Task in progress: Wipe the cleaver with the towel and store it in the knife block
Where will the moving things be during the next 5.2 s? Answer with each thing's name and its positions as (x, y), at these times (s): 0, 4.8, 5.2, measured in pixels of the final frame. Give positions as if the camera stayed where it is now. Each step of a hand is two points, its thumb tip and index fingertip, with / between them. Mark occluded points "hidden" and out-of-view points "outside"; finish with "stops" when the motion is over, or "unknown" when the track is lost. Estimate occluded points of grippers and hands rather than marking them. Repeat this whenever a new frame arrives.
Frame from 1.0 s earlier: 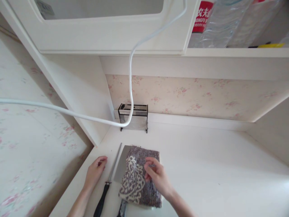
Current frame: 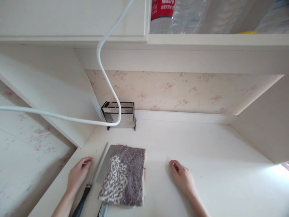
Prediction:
metal knife block with black frame: (120, 116) (128, 117) (151, 117)
right hand: (172, 163)/(170, 164) (138, 120)/(139, 111) (164, 123)/(166, 111)

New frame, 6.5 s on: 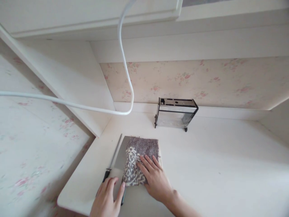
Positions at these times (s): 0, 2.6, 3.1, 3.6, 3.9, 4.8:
gray patterned towel: (142, 159) (185, 179) (202, 165) (270, 168) (249, 173) (181, 183)
steel cleaver with dark handle: (121, 160) (179, 155) (176, 171) (183, 177) (172, 168) (174, 160)
left hand: (123, 185)/(119, 179) (172, 209)/(174, 200) (169, 206)/(173, 187) (168, 212)/(170, 198) (161, 202)/(162, 189) (167, 202)/(167, 188)
right hand: (146, 181)/(137, 163) (177, 185)/(177, 173) (201, 163)/(198, 155) (275, 163)/(273, 155) (251, 172)/(249, 165) (179, 195)/(174, 181)

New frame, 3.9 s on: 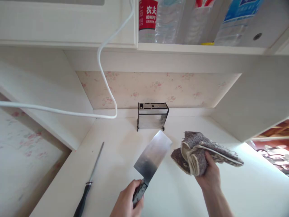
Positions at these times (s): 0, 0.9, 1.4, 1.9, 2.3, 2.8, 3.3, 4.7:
gray patterned towel: (202, 153) (158, 173) (152, 168) (157, 157) (171, 146) (175, 146) (151, 162) (153, 162)
steel cleaver with dark handle: (151, 163) (152, 155) (152, 150) (151, 150) (150, 164) (128, 148) (145, 147) (149, 145)
left hand: (142, 196)/(143, 184) (147, 194)/(148, 182) (148, 193)/(149, 178) (142, 193)/(146, 180) (142, 192)/(146, 183) (115, 177)/(124, 176) (129, 177)/(134, 189) (133, 168)/(139, 187)
right hand: (202, 152)/(201, 147) (155, 184)/(152, 173) (146, 170)/(147, 162) (153, 152)/(153, 150) (167, 141)/(166, 139) (181, 144)/(177, 142) (147, 165)/(147, 156) (151, 165)/(149, 157)

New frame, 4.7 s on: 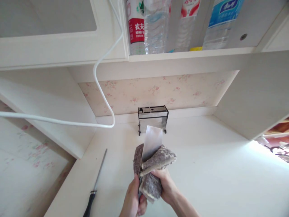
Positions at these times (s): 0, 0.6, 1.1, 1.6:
gray patterned towel: (154, 167) (164, 152) (181, 137) (179, 162)
steel cleaver with dark handle: (150, 149) (152, 177) (146, 171) (144, 163)
left hand: (134, 174)/(142, 194) (137, 181)/(143, 202) (128, 185)/(136, 203) (135, 180)/(143, 192)
right hand: (152, 170)/(150, 162) (161, 148)/(162, 145) (182, 131)/(180, 130) (186, 158)/(182, 156)

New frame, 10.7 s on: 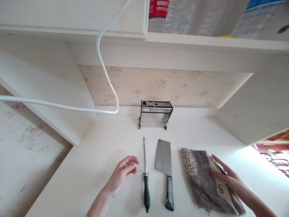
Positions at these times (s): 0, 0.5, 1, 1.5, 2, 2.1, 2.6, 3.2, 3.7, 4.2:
steel cleaver with dark handle: (164, 165) (164, 165) (165, 163) (184, 134) (178, 96) (175, 95) (170, 93) (170, 94) (165, 98) (171, 100)
left hand: (136, 163)/(138, 161) (134, 158)/(136, 158) stops
right hand: (215, 165)/(214, 154) (182, 189)/(172, 180) (183, 192)/(171, 188) (192, 134)/(193, 130) (187, 85)/(189, 86) (183, 84)/(186, 85) (177, 75)/(181, 79) (174, 78)/(179, 81) (166, 86)/(171, 88) (164, 103)/(167, 105)

